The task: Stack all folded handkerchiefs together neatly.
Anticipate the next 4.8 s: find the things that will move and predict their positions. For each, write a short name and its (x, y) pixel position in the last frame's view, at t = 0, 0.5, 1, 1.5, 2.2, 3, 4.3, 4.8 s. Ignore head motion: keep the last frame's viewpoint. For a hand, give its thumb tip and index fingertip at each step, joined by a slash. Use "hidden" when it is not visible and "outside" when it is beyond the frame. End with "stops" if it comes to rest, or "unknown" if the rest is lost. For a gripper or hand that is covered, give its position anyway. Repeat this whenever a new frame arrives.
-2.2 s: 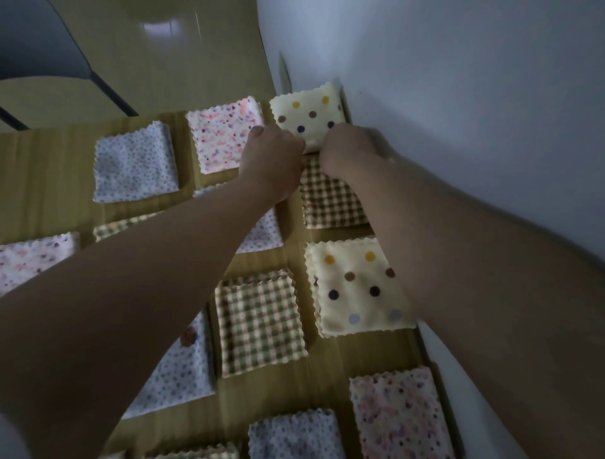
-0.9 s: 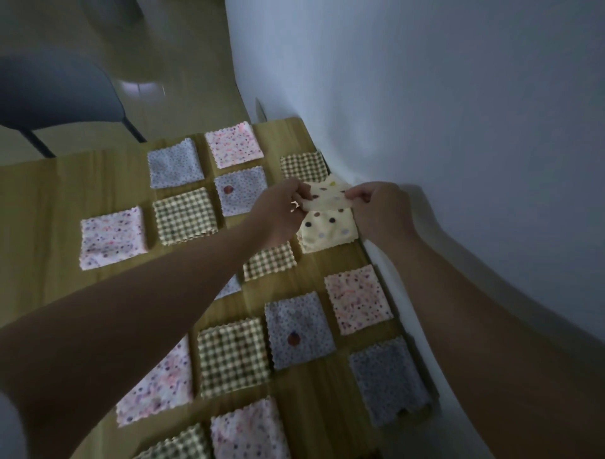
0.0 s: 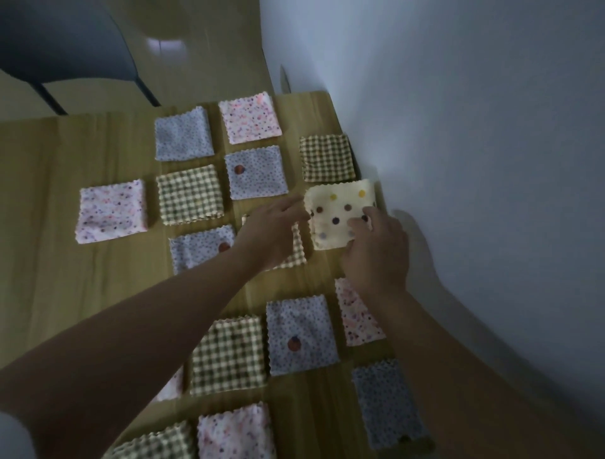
brown checked handkerchief: (190, 194) (190, 194) (180, 192) (203, 189) (275, 239) (277, 223) (327, 155) (327, 155)
left hand: (277, 229)/(301, 216) (168, 221)/(178, 203) (163, 226)/(176, 214) (198, 197)/(227, 199) (256, 236)/(258, 214) (256, 236)/(257, 208) (228, 156)/(231, 144) (174, 175)/(184, 159)
right hand: (353, 245)/(349, 228) (232, 201)/(228, 209) (204, 199)/(195, 193) (219, 195)/(193, 175) (293, 259)/(292, 244) (284, 240)/(279, 226) (285, 151)/(282, 148) (212, 142)/(208, 135)

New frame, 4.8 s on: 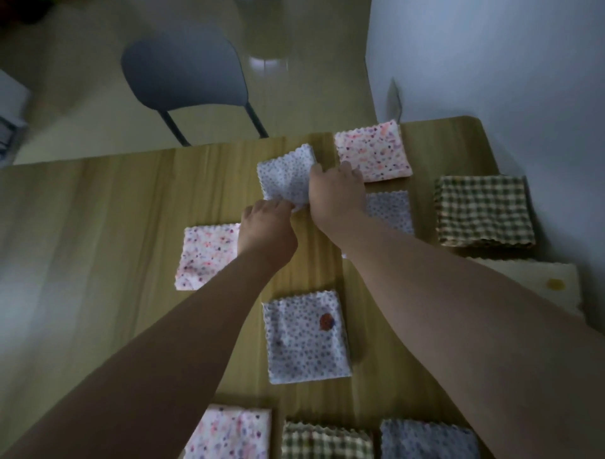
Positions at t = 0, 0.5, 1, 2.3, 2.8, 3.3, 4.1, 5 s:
blue-grey floral handkerchief: (287, 177) (295, 172) (374, 220) (304, 314) (307, 322) (405, 399) (419, 441) outside
left hand: (279, 222)/(290, 202) (301, 211)/(291, 205) (339, 249)/(348, 239) (279, 326)/(254, 302) (284, 346)/(272, 353) (387, 453)/(343, 404) outside outside
right hand: (327, 185)/(321, 176) (317, 182)/(306, 157) (401, 252)/(405, 223) (331, 326)/(324, 311) (321, 350)/(342, 313) outside/(478, 409) outside outside

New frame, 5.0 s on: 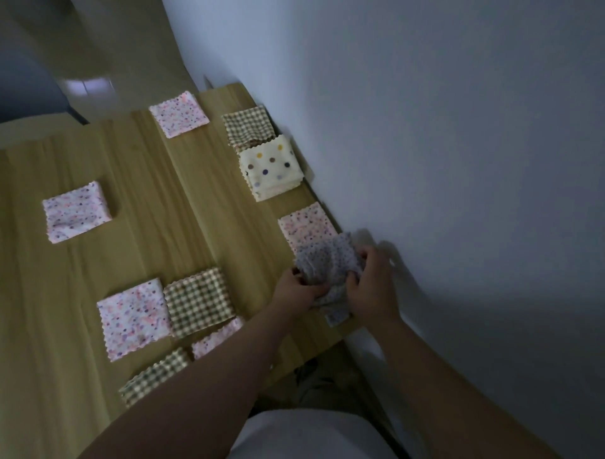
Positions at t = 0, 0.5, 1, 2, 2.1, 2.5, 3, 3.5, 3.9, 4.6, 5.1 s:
blue-grey floral handkerchief: (328, 265) (336, 284) (341, 282) stops
pink speckled handkerchief: (216, 339) (216, 339) (230, 361) (115, 343) (118, 336) (131, 315) (129, 310) (52, 203) (72, 207) (118, 264) (118, 264)
pink speckled handkerchief: (179, 115) (179, 115) (179, 115) (179, 115) (179, 115) (179, 115) (179, 115) (179, 115) (179, 115) (169, 137) (177, 208)
left hand: (332, 285)/(316, 273) (296, 305)/(283, 297) (160, 376)/(161, 373) (109, 349)/(123, 342) (106, 340)/(112, 337) (111, 321)/(105, 322) (116, 315)/(110, 321) (34, 213)/(17, 210) (55, 223)/(58, 215) (118, 231)/(110, 217) (130, 268)/(123, 257)
right hand: (351, 271)/(355, 254) (345, 283)/(344, 270) (246, 347)/(256, 328) (125, 336)/(127, 327) (134, 329)/(133, 326) (150, 301)/(161, 302) (138, 293)/(148, 287) (88, 199)/(86, 194) (102, 186)/(106, 180) (153, 177)/(169, 162) (179, 211)/(187, 201)

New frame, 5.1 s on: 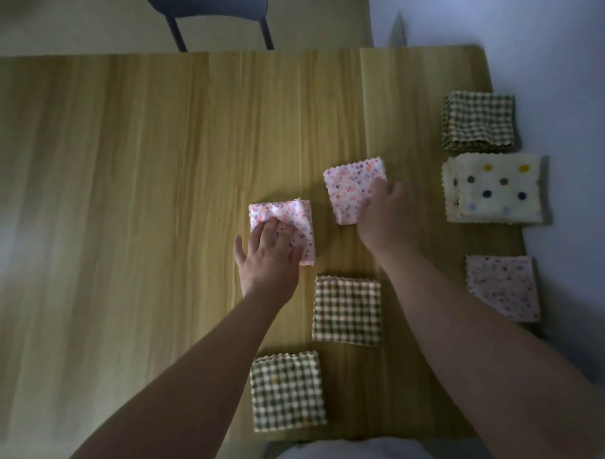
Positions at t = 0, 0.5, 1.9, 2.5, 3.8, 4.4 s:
brown checked handkerchief: (347, 309) (347, 309) (347, 309) (347, 309) (352, 324) (269, 395)
pink speckled handkerchief: (355, 190) (360, 193) (306, 225) (520, 294) (514, 288) (514, 288)
left hand: (294, 244)/(287, 224) (273, 249)/(271, 238) (297, 233)/(297, 235) (501, 310)/(482, 277) (278, 352)/(282, 342) (261, 366)/(271, 364)
right hand: (364, 200)/(373, 189) (364, 204)/(370, 198) (315, 241)/(338, 225) (562, 319)/(582, 306) (360, 314)/(384, 315) (294, 373)/(313, 357)

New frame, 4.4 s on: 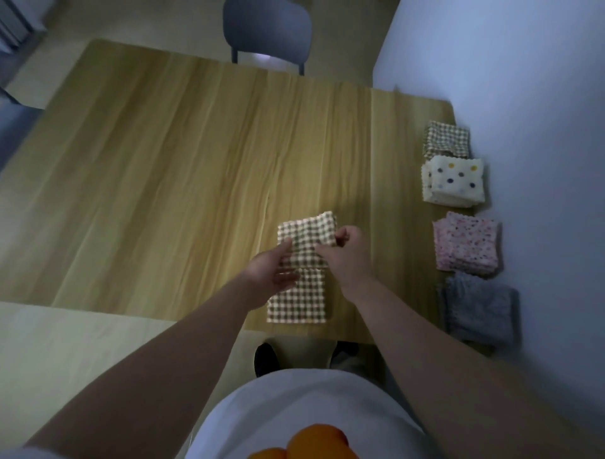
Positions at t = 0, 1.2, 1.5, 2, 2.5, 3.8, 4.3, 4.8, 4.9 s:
cream polka-dot handkerchief: (457, 180) (457, 180) (457, 180) (457, 180) (457, 180) (457, 180) (457, 172) (452, 173) (450, 166)
brown checked handkerchief: (306, 240) (298, 297) (341, 254) (457, 133) (457, 124) (448, 109) stops
left hand: (293, 245)/(294, 257) (285, 295)/(275, 299) (320, 252)/(309, 248) (431, 135)/(444, 130) (440, 128)/(444, 118) (437, 112)/(431, 99) (441, 158)/(423, 157) (441, 183)/(443, 157) (437, 176)/(439, 152)
right hand: (318, 246)/(333, 235) (308, 298)/(314, 302) (347, 254)/(364, 254) (475, 147)/(472, 138) (468, 128)/(470, 121) (454, 121)/(461, 103) (477, 171)/(484, 155) (457, 180)/(468, 173) (454, 174)/(465, 167)

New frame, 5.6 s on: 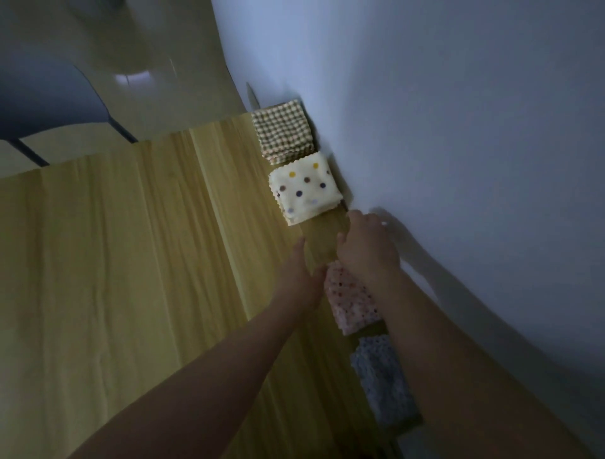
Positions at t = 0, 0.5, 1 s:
pink speckled handkerchief: (353, 298) (353, 284) (339, 258)
left hand: (325, 256)/(300, 231) (348, 308)/(341, 270) (331, 289)/(321, 253)
right hand: (342, 232)/(349, 215) (359, 281)/(375, 259) (355, 264)/(361, 253)

